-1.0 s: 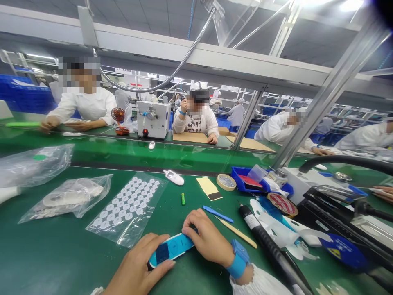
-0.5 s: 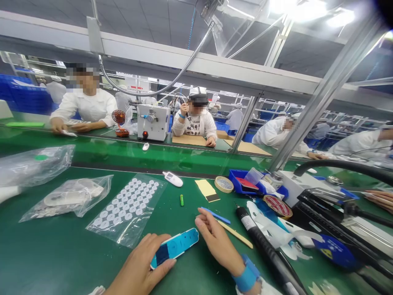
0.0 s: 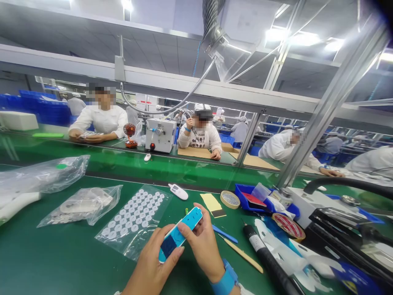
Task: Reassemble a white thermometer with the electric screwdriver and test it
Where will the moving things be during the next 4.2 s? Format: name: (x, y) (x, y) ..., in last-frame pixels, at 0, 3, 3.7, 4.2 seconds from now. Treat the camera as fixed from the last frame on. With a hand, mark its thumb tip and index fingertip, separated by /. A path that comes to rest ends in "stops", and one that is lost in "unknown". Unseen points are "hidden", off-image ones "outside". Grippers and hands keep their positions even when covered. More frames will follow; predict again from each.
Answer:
white thermometer: (181, 234) (186, 231) (184, 241) (190, 237)
blue protective film: (181, 234) (189, 237) (186, 246) (191, 238)
left hand: (179, 244)/(178, 228) (194, 254)/(194, 240) (189, 255)/(194, 242) (186, 255)/(193, 247)
right hand: (181, 222)/(194, 205) (189, 198)/(189, 195) (185, 206)/(186, 192) (192, 201)/(194, 189)

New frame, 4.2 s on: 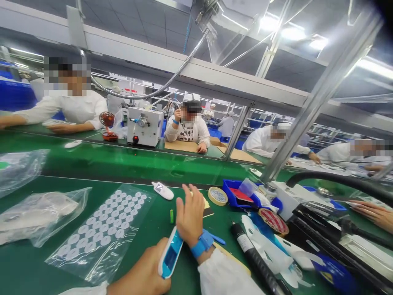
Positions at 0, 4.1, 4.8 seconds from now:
white thermometer: (172, 251) (160, 258) (170, 238)
blue protective film: (173, 251) (163, 260) (174, 238)
right hand: (176, 206)/(178, 191) (161, 231)/(165, 235) (185, 196)/(183, 214)

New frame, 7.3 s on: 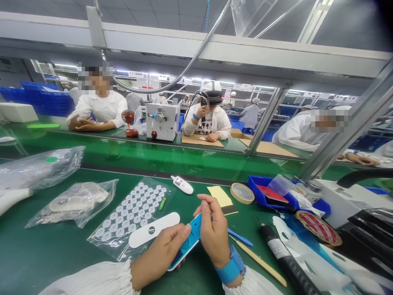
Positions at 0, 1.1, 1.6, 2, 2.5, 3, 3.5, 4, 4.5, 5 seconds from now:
white thermometer: (187, 240) (190, 240) (196, 230) (178, 223) (178, 220) (177, 221) (178, 223) (179, 222) (180, 223) (178, 220)
blue protective film: (189, 239) (191, 240) (197, 229) (181, 221) (184, 215) (183, 216) (185, 215) (186, 216) (186, 215) (188, 213)
left hand: (191, 225)/(187, 246) (198, 246)/(200, 236) (196, 262)/(195, 216) (184, 229)/(186, 210) (176, 230)/(187, 210) (174, 232)/(187, 212) (176, 231)/(188, 213) (176, 231)/(188, 214) (175, 233)/(187, 213) (179, 230)/(184, 208)
right hand: (205, 201)/(198, 197) (202, 197)/(197, 195) (213, 193)/(207, 192) (186, 212)/(186, 216) (174, 229)/(186, 232) (182, 225)/(182, 234) (180, 227)/(182, 234) (179, 228)/(181, 234) (181, 229)/(183, 234) (195, 213)/(196, 218)

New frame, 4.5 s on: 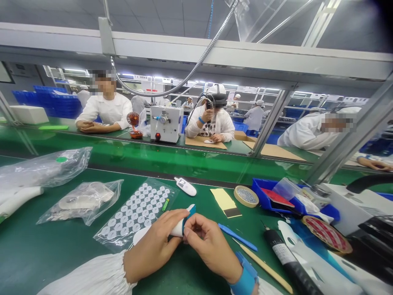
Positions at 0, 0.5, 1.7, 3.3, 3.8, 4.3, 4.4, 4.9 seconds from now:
white thermometer: (183, 224) (181, 220) (179, 223) (132, 275) (132, 290) outside outside outside
white oval faceplate with hole: (141, 236) (141, 236) (141, 236) (141, 236) (141, 236) (150, 227) (155, 219) (171, 281)
left hand: (179, 233)/(190, 214) (183, 230)/(188, 209) (176, 232)/(186, 212) outside/(129, 253) unknown
right hand: (185, 229)/(187, 235) (198, 215)/(199, 219) (183, 222)/(185, 233) unknown

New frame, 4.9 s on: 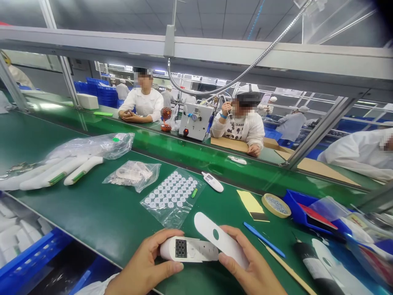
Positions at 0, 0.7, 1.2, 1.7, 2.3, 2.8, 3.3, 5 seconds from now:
white thermometer: (189, 249) (190, 253) (190, 253) (190, 253) (190, 252) (188, 252) (189, 250) outside
white oval faceplate with hole: (220, 239) (198, 245) (195, 245) (194, 246) (194, 244) (194, 244) (193, 243) outside
left hand: (182, 266)/(183, 234) (180, 263)/(182, 233) (180, 263)/(182, 232) (180, 263)/(182, 231) (179, 258)/(181, 231) (179, 257)/(181, 231) (179, 252)/(180, 232) outside/(208, 261)
right hand: (220, 251)/(216, 230) (209, 261)/(204, 239) (207, 263)/(202, 239) (206, 263)/(201, 241) (203, 260)/(199, 239) (201, 260)/(197, 238) (200, 259)/(196, 238) unknown

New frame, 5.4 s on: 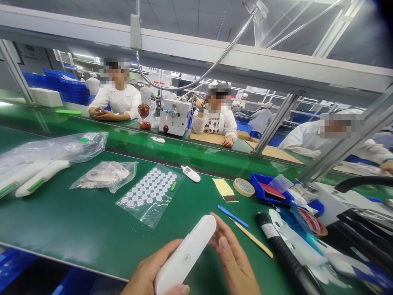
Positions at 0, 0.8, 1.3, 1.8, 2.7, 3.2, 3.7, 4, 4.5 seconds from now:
white thermometer: (184, 256) (191, 257) (208, 249) (206, 238) (200, 226) (177, 207) (161, 170) (157, 177) (163, 182)
white oval faceplate with hole: (187, 256) (193, 258) (209, 250) hidden hidden hidden hidden hidden hidden
small green battery: (173, 186) (173, 186) (173, 186) (173, 186) (173, 186) (173, 186) (174, 185) (174, 184) (183, 181)
right hand: (221, 237)/(212, 217) (220, 220)/(204, 214) (225, 206)/(215, 230) (233, 204)/(220, 220) (217, 191)/(208, 211) (193, 194)/(185, 198) (180, 173)/(176, 175) (170, 182)/(174, 181) (176, 178)/(176, 181)

